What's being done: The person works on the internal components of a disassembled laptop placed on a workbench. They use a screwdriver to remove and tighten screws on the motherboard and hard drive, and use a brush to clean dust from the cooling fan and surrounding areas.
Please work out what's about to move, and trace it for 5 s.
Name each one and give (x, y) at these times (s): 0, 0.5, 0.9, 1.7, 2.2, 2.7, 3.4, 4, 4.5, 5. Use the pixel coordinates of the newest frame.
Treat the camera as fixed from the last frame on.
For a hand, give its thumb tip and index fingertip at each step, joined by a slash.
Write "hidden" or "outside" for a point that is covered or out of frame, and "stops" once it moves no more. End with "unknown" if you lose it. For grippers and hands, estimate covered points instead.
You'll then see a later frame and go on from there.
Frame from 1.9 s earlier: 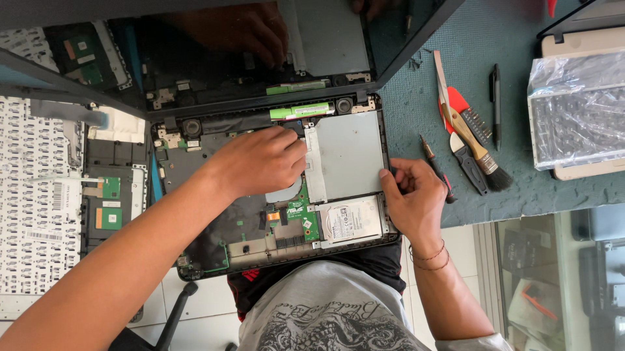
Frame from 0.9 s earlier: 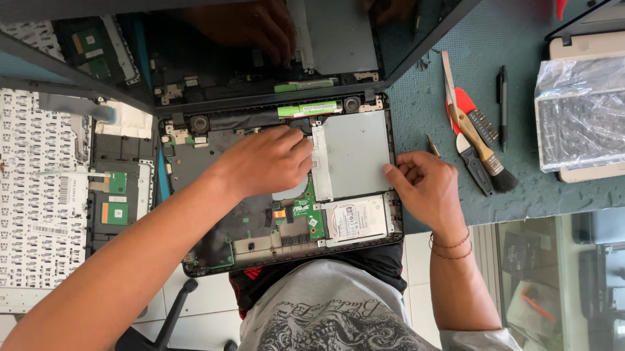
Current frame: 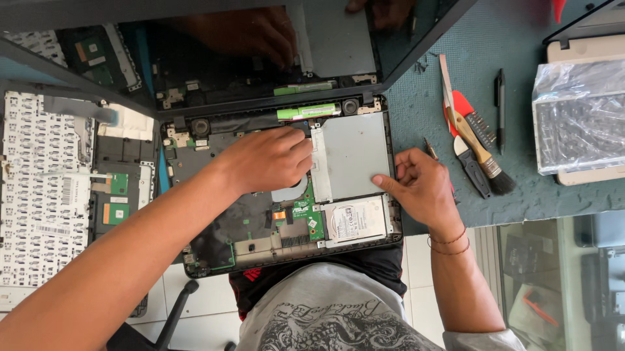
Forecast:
left hand: (303, 147)/(293, 158) (310, 193)/(292, 183) (345, 262)/(331, 266) (335, 254)/(321, 261) (333, 255)/(317, 262) (353, 245)/(321, 212) (330, 224)/(290, 179) (322, 224)/(291, 178) stops
right hand: (376, 176)/(399, 172) (385, 158)/(404, 147) (356, 146)/(362, 133) (345, 205)/(333, 206) (327, 204)/(309, 201) (306, 183)/(300, 181) (294, 179)/(302, 183) (299, 180)/(311, 182) (305, 181)/(306, 177) (303, 161)/(313, 110)

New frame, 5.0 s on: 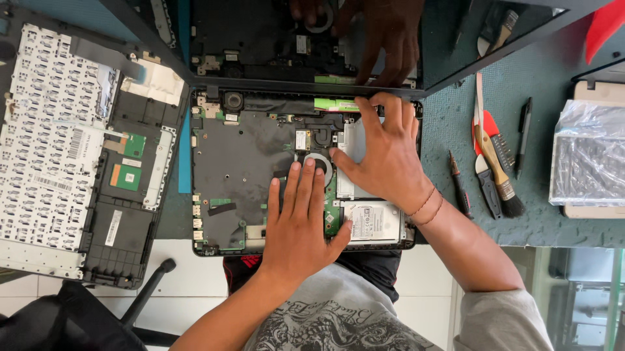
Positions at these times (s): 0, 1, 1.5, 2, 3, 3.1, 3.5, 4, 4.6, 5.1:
left hand: (350, 221)/(323, 171) (331, 233)/(312, 198) (357, 232)/(337, 191) (358, 234)/(339, 187) (340, 206)/(337, 202) (340, 205)/(338, 200) (342, 204)/(339, 202) (348, 230)/(342, 197) (351, 231)/(341, 198) (354, 232)/(342, 197)
right hand: (337, 154)/(358, 104) (332, 170)/(397, 107) (324, 166)/(403, 103) (325, 163)/(398, 105) (402, 215)/(432, 169) (403, 214)/(428, 170) (408, 209)/(419, 201) (412, 220)/(416, 224) stops

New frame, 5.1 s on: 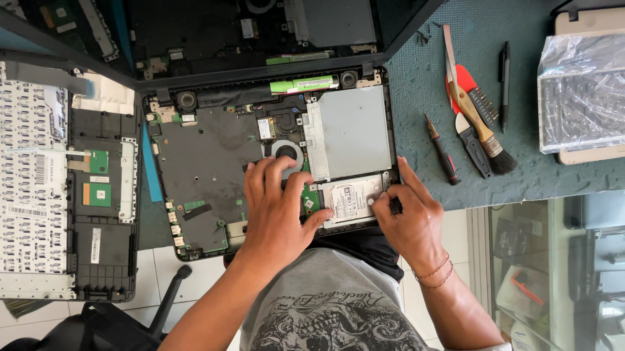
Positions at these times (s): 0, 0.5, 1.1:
left hand: (330, 216)/(310, 183) (333, 215)/(309, 183) (343, 229)/(322, 178)

